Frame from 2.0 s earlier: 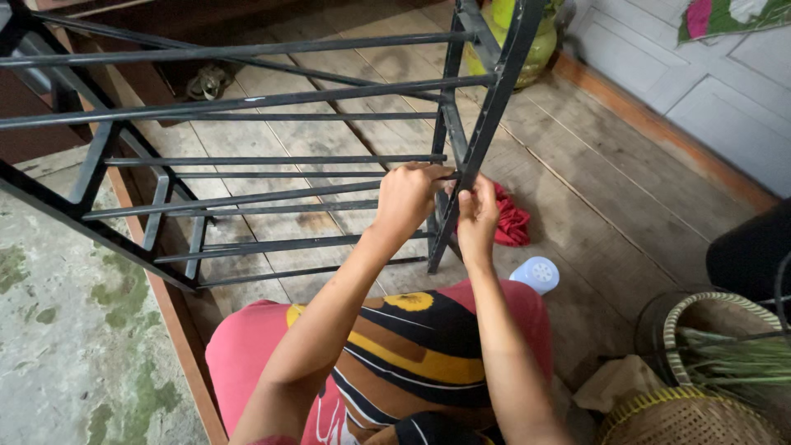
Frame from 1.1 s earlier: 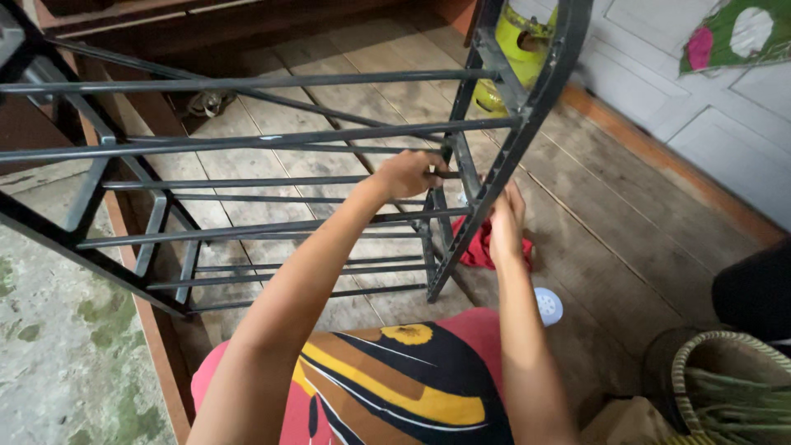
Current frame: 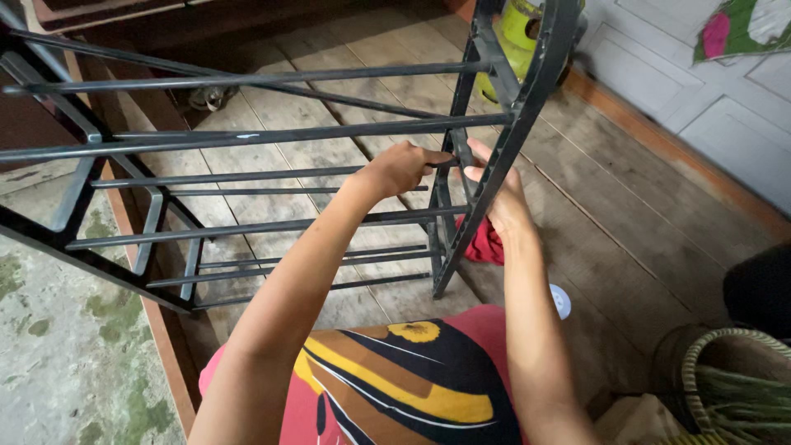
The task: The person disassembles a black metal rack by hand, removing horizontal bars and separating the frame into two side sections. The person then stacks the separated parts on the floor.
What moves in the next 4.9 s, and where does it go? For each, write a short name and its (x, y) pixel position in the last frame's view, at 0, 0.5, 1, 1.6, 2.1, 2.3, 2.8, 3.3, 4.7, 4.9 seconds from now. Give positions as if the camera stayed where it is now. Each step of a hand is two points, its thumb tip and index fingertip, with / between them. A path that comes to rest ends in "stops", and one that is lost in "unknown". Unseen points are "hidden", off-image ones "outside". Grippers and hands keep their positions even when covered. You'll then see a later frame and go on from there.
black metal rack: (294, 158) (293, 156) (287, 151) (311, 159) (311, 160) (308, 165) (296, 163) (293, 156) (277, 172) (282, 167)
left hand: (420, 174)/(451, 157) (429, 172)/(440, 161) (427, 166)/(437, 156) (428, 134)/(436, 128) (435, 115)/(446, 113) (433, 120)/(447, 114) (426, 117)/(436, 114) (395, 185)/(406, 168) (386, 232)/(396, 231) (399, 199)/(402, 197)
right hand: (469, 172)/(470, 143) (463, 172)/(465, 144) (460, 166)/(465, 140) (468, 128)/(469, 112) (463, 127)/(458, 112) (461, 129)/(455, 116) (456, 129)/(450, 113) (483, 180)/(467, 177) (455, 221)/(449, 227) (454, 208)/(457, 214)

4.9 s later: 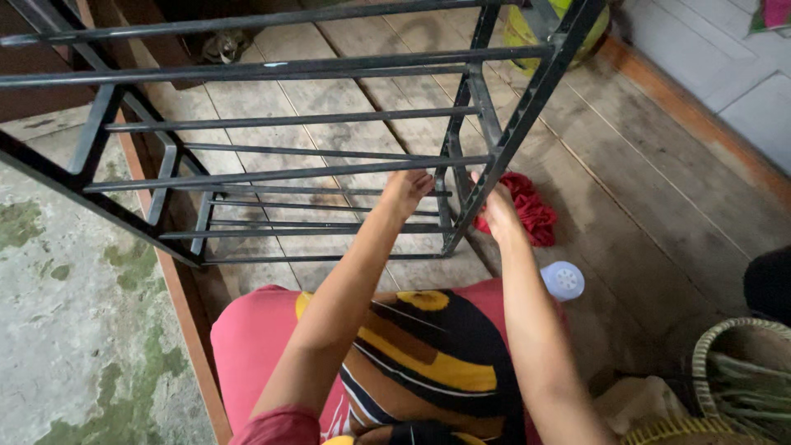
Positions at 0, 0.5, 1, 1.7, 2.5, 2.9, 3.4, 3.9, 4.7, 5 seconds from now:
left hand: (418, 163)/(421, 161) (435, 147)/(439, 149) (424, 129)/(435, 131) (435, 132)/(437, 143) (436, 195)/(438, 173) (429, 181)/(443, 170) (420, 182)/(443, 162) (418, 182)/(433, 172) (431, 176)/(432, 171) (444, 216)/(444, 201)
right hand: (473, 173)/(476, 180) (453, 157)/(445, 148) (454, 157)/(448, 147) (453, 156)/(449, 146) (461, 174)/(458, 163) (461, 178)/(458, 167) (460, 181)/(459, 169) (462, 181)/(462, 166) (458, 181)/(455, 173) (463, 189)/(452, 186)

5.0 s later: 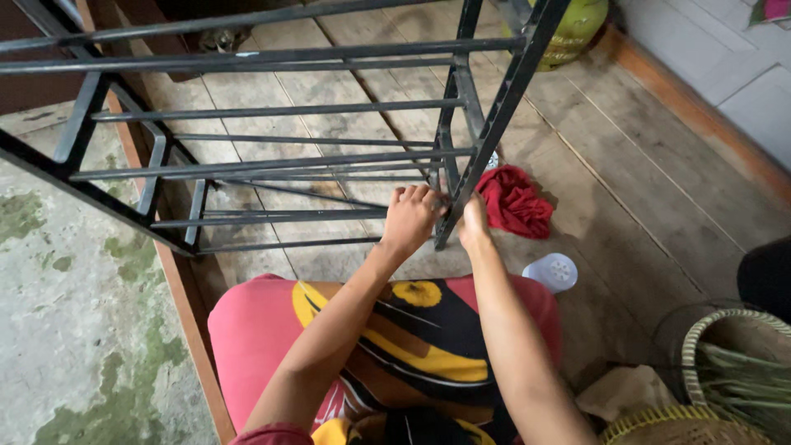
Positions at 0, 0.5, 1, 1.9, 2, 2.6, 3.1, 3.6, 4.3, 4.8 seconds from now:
left hand: (441, 211)/(441, 196) (433, 208)/(439, 201) (433, 210)/(444, 197) (444, 202)/(444, 196) (443, 203)/(443, 196) (398, 236)/(404, 227) (408, 236)/(409, 222) (412, 232)/(416, 225) (417, 230)/(418, 226) (418, 229)/(419, 224)
right hand: (462, 184)/(450, 181) (464, 183)/(451, 182) (466, 182)/(450, 183) (461, 180)/(443, 175) (460, 181)/(442, 176) (448, 218)/(442, 214) (442, 235)/(446, 225) stops

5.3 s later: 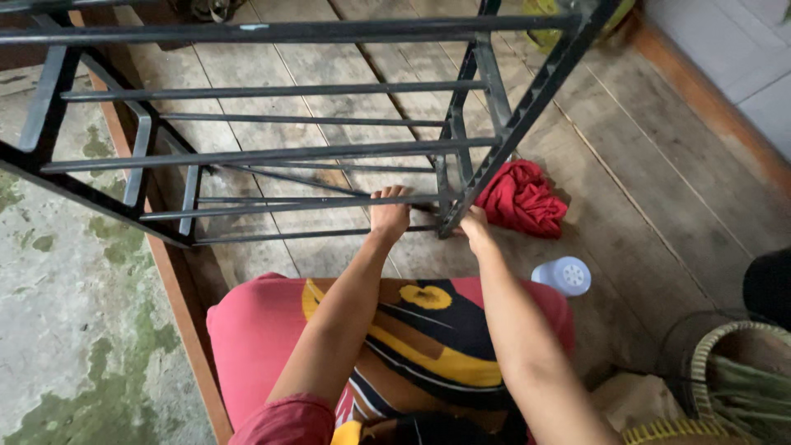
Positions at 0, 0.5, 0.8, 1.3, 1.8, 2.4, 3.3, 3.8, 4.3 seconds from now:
left hand: (408, 205)/(411, 190) (414, 207)/(416, 195) (416, 204)/(427, 197) (419, 196)/(426, 190) (416, 200)/(427, 192) (425, 198)/(434, 192) (431, 191)/(437, 185) stops
right hand: (455, 203)/(450, 211) (451, 189)/(448, 192) (444, 194)/(442, 196) (444, 194)/(442, 194) (447, 192)/(444, 190) (449, 194)/(443, 192) (443, 194)/(438, 192) (443, 195)/(441, 191) (439, 197)/(436, 196)

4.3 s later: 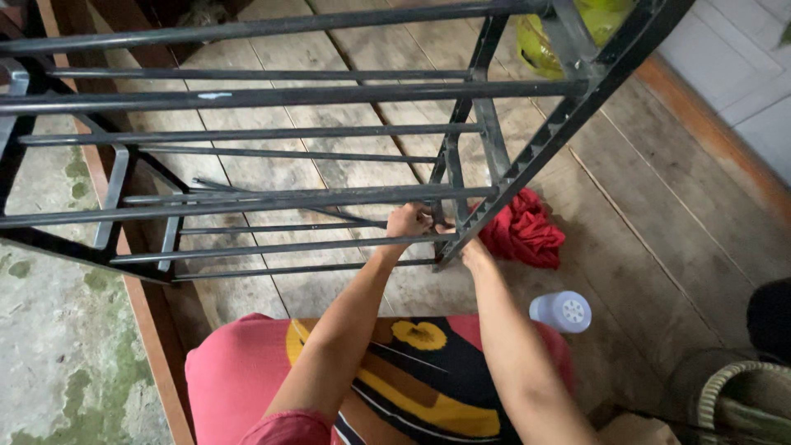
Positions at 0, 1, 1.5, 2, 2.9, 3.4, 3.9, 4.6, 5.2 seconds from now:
black metal rack: (282, 146) (280, 148) (279, 151) (281, 151) (284, 154) (279, 158) (270, 134) (270, 142) (272, 145)
left hand: (429, 220)/(429, 212) (410, 200)/(410, 186) (411, 192)/(420, 182) (418, 188)/(417, 184) (420, 188)/(422, 182) (420, 187)/(423, 181) (414, 186)/(416, 183) (390, 240)/(390, 231) (399, 256)/(405, 242)
right hand: (433, 224)/(430, 222) (431, 199)/(437, 180) (431, 200)/(439, 178) (429, 207)/(438, 181) (427, 203)/(432, 183) (426, 204)/(435, 184) (421, 205)/(427, 185) (427, 220)/(430, 210) (430, 236)/(430, 238)

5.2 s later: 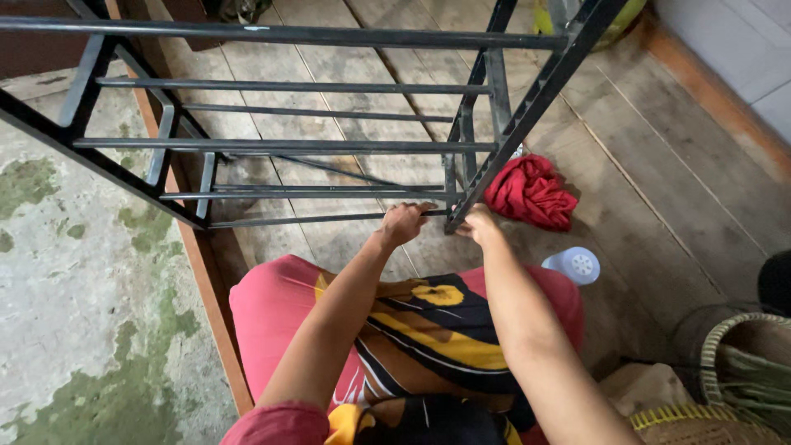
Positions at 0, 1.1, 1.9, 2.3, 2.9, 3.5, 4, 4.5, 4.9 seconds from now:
left hand: (424, 221)/(430, 208) (434, 232)/(443, 224) (435, 225)/(443, 224) (419, 200)/(424, 185) (418, 191)/(425, 188) (416, 188)/(427, 180) (416, 191)/(426, 183) (385, 223)/(376, 200) (198, 224)/(161, 218)
right hand: (452, 205)/(452, 207) (450, 204)/(454, 205) (451, 207)/(454, 212) (449, 188)/(450, 191) (449, 183)/(449, 184) (454, 183)/(448, 185) (449, 185)/(445, 184) (443, 182)/(439, 187) (438, 187)/(430, 189)

